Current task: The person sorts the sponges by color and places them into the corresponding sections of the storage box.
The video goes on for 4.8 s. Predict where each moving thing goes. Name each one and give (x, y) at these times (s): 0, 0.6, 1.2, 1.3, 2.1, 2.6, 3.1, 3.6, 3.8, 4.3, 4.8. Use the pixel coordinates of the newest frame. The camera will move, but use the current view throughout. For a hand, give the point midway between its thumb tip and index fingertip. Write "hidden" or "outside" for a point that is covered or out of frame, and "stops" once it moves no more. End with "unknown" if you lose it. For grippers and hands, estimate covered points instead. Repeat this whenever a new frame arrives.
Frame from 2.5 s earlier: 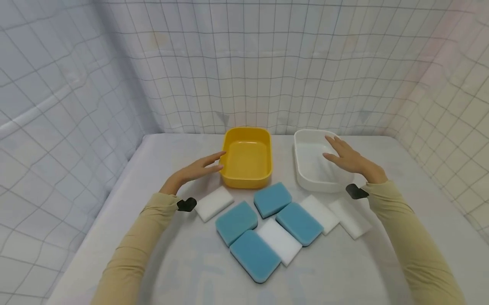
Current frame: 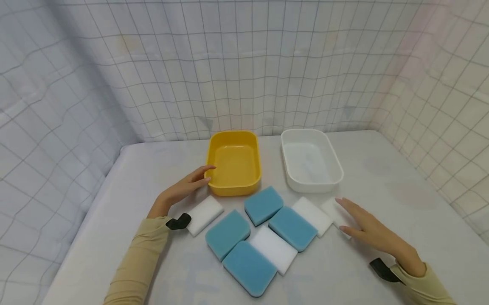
white sponge: (339, 216) (339, 216) (341, 217) (340, 216) (345, 212) (342, 202) (332, 193) (320, 186) (314, 183) (304, 179) (294, 176)
right hand: (329, 212) (327, 216) (333, 220) (333, 220) (341, 217) (336, 206) (326, 196) (315, 191) (311, 188) (300, 182) (289, 178)

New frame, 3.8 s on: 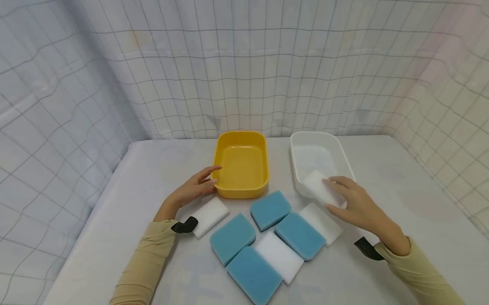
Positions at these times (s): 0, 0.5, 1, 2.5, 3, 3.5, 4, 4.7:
white sponge: (323, 189) (313, 184) (302, 180) (266, 168) (256, 168) (245, 169) (240, 171) (240, 174)
right hand: (319, 193) (308, 187) (297, 182) (262, 171) (252, 171) (242, 173) (236, 176) (237, 178)

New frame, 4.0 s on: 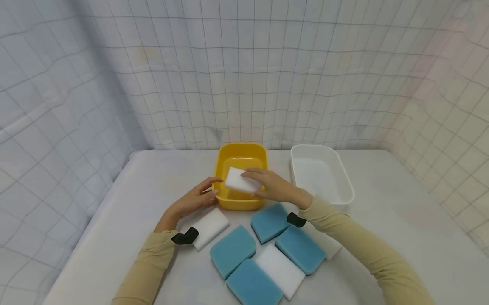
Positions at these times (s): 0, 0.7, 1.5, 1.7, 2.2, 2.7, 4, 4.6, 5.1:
white sponge: (242, 180) (242, 184) (242, 193) stops
right hand: (238, 186) (239, 187) (244, 188) (247, 189) (255, 191) (265, 195) (291, 213) (304, 225) (311, 233)

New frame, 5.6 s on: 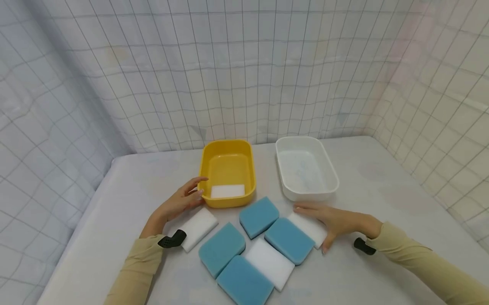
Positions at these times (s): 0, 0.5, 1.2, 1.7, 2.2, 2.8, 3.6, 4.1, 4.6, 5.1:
white sponge: (309, 227) (308, 225) (316, 224) (310, 222) (290, 202) (262, 178) (249, 172) (244, 171) (240, 169) (237, 171)
right hand: (300, 229) (299, 227) (307, 224) (301, 222) (283, 202) (257, 180) (240, 174) (234, 173) (230, 170) (227, 172)

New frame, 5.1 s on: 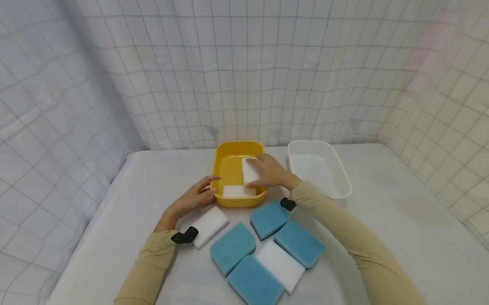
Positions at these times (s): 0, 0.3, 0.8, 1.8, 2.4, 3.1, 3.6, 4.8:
right hand: (239, 172) (239, 172) (239, 169) (248, 171) (251, 182) (256, 189) (259, 196) (264, 228)

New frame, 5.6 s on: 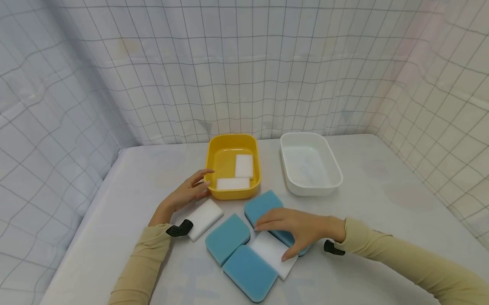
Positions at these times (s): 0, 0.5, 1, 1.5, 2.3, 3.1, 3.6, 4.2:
white sponge: (273, 253) (273, 253) (273, 253) (274, 256) (275, 256) (270, 241) (264, 228) (259, 211)
right hand: (261, 245) (266, 255) (265, 260) (265, 260) (266, 261) (261, 246) (255, 233) (249, 216)

